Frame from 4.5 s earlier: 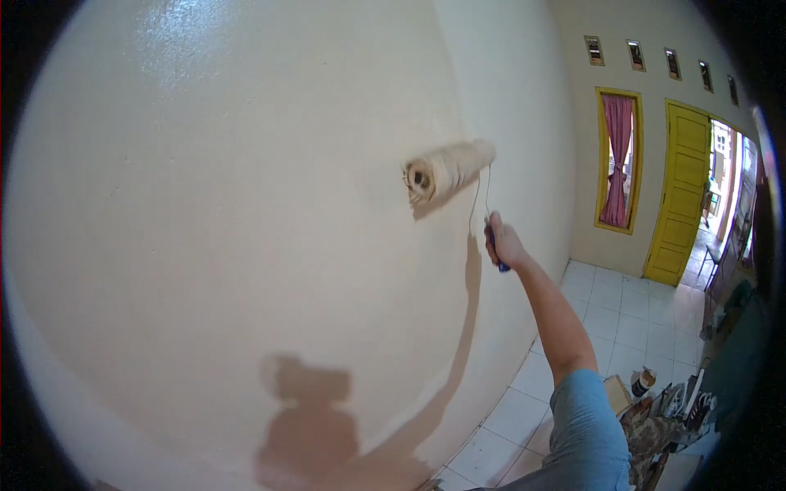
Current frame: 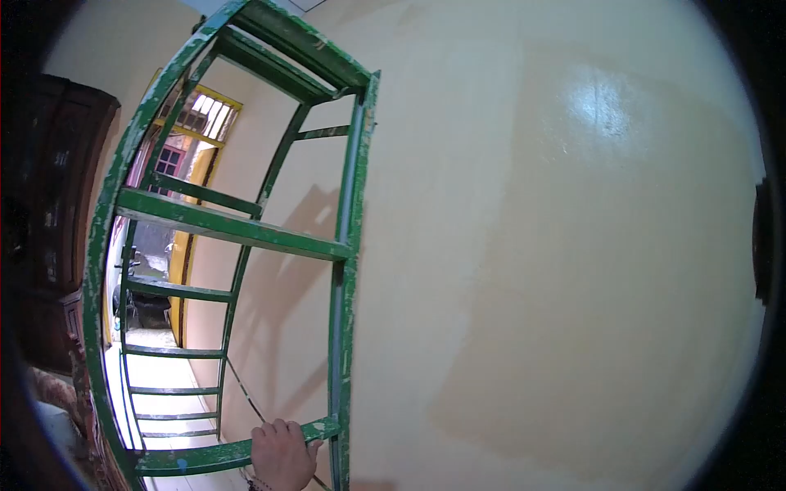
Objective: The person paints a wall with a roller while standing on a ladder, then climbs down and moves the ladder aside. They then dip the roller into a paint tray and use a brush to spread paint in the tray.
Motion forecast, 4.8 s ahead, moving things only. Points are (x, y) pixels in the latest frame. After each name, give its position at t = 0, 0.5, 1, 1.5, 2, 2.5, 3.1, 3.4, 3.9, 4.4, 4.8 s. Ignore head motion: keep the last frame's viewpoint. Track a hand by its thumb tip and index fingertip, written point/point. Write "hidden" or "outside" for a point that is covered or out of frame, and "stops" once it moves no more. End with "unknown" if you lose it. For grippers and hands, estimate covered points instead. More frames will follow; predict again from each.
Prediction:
green stepladder: hidden hidden (229, 416) (261, 459) (194, 484) (194, 484) (194, 484) (194, 484) (169, 430) (173, 427) (165, 405)

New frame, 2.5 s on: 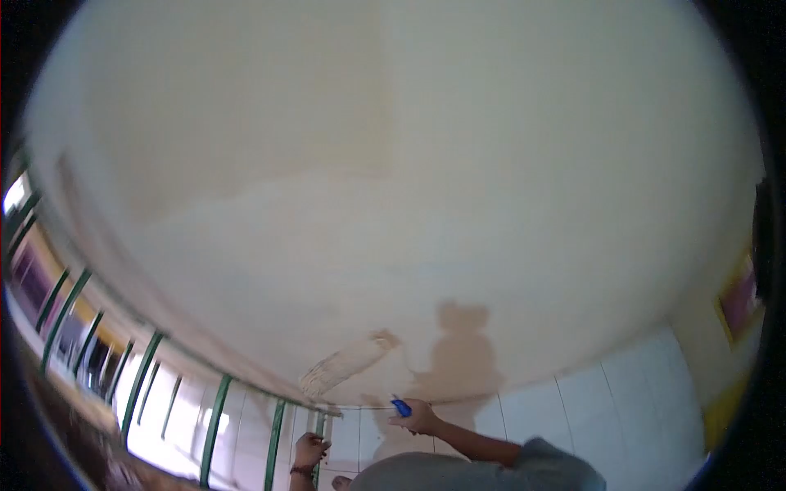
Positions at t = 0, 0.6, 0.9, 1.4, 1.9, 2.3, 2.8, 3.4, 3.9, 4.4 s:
paint roller with blue handle: (352, 363) (237, 386) (193, 344) (169, 309) (166, 298) (163, 296) (162, 290) (163, 284) (144, 278) (123, 269)
green stepladder: (141, 387) (141, 387) (141, 387) (51, 332) (71, 328) (62, 318) (58, 312) (60, 318) (77, 348) (104, 379)
left hand: (328, 441)/(325, 441) (305, 480)/(307, 487) (243, 464)/(247, 471) (110, 435)/(114, 444) (96, 431)/(102, 430) (87, 424)/(97, 423) (94, 430)/(101, 430) (89, 431)/(98, 430) (84, 430)/(99, 433) (83, 430)/(101, 436)
right hand: (391, 423)/(401, 418) (297, 441)/(303, 434) (227, 414)/(238, 409) (173, 356)/(178, 358) (162, 335)/(160, 323) (157, 336)/(154, 327) (146, 330)/(150, 332) (152, 333)/(156, 335) (142, 333)/(145, 336) (140, 335)/(144, 337)

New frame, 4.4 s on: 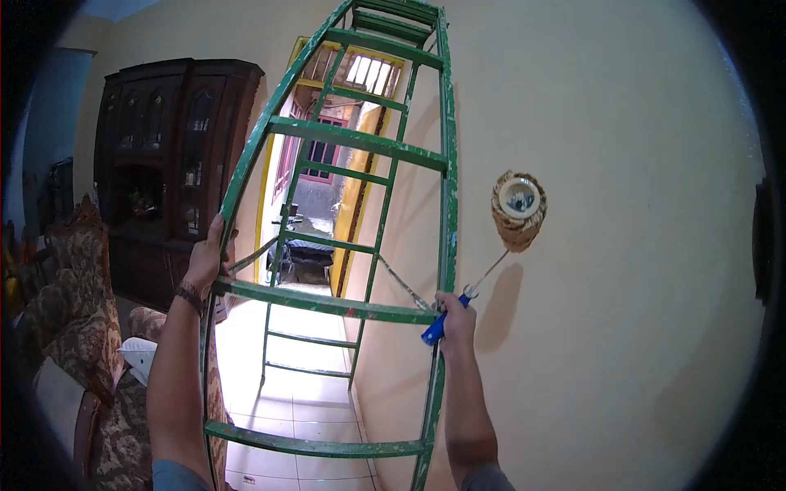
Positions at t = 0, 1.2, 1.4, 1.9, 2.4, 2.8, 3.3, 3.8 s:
paint roller with blue handle: (518, 216) (471, 202) (478, 216) (520, 259) (508, 192) (468, 197) (467, 196) (443, 199)
green stepladder: (338, 252) (313, 316) (308, 319) (306, 314) (331, 244) (338, 227) (341, 220) (341, 202)
left hand: (218, 215)/(227, 258) (206, 219)/(212, 250) (198, 226)/(206, 255) (180, 254)/(197, 280) (169, 203)/(188, 252) (190, 205)/(200, 252) (190, 200)/(200, 254) (189, 199)/(199, 245)
right hand: (441, 293)/(442, 301) (418, 293)/(420, 300) (419, 300)/(422, 307) (426, 318)/(429, 320) (479, 314)/(477, 327) (439, 303)/(441, 316) (444, 300)/(444, 314) (438, 295)/(441, 315)

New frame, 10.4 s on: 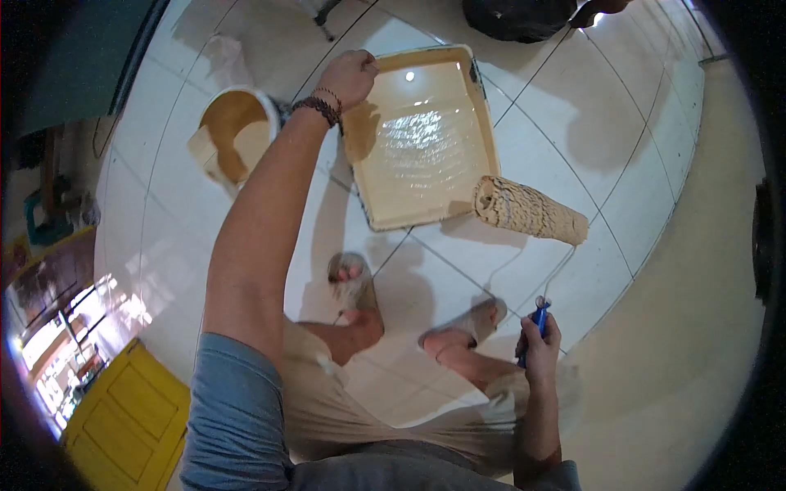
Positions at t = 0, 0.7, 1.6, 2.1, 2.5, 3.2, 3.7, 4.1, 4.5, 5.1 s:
paint roller with blue handle: (531, 211) (554, 203) (551, 209) (550, 212) (544, 210) (544, 211) (545, 219) (539, 224) stops
rectangular paint tray: (418, 137) (430, 138) (430, 131) stops
left hand: (378, 64)/(371, 66) (411, 46)/(408, 45) (421, 39)/(417, 35) (419, 38)/(414, 34) (424, 37)/(418, 32) (427, 34)/(421, 29) (415, 35)/(411, 33) (411, 41)/(407, 38) (407, 46)/(406, 41) (401, 38)/(397, 39)

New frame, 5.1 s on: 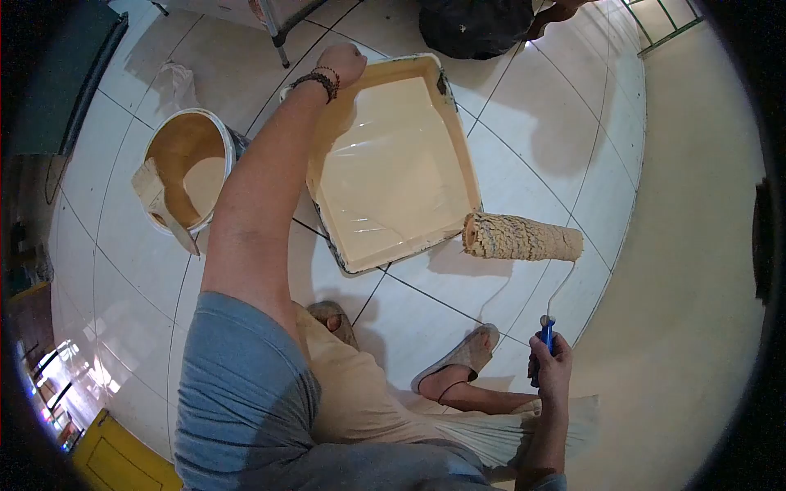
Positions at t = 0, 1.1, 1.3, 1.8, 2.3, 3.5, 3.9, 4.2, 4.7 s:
paint roller with blue handle: (523, 238) (528, 240) (530, 237) (538, 234) (540, 237) (537, 234) (563, 204) (629, 167) (600, 188)
rectangular paint tray: (391, 162) (393, 152) (391, 150) (383, 146) (387, 151) (389, 156) (381, 158) stops
left hand: (363, 60)/(357, 62) (387, 41)/(373, 39) (377, 42)/(364, 41) (356, 47)/(346, 45) (352, 55)/(342, 57) (358, 61)/(347, 62) (380, 69)/(369, 60) (459, 191)/(445, 193) (453, 266)/(452, 274)
right hand: (534, 339)/(537, 341) (538, 345)/(540, 345) (539, 343)/(541, 343) (544, 336)/(546, 338) (544, 332)/(546, 337) (543, 330)/(545, 334) (563, 320)/(558, 322) (619, 282)/(609, 283) (616, 281)/(610, 285)

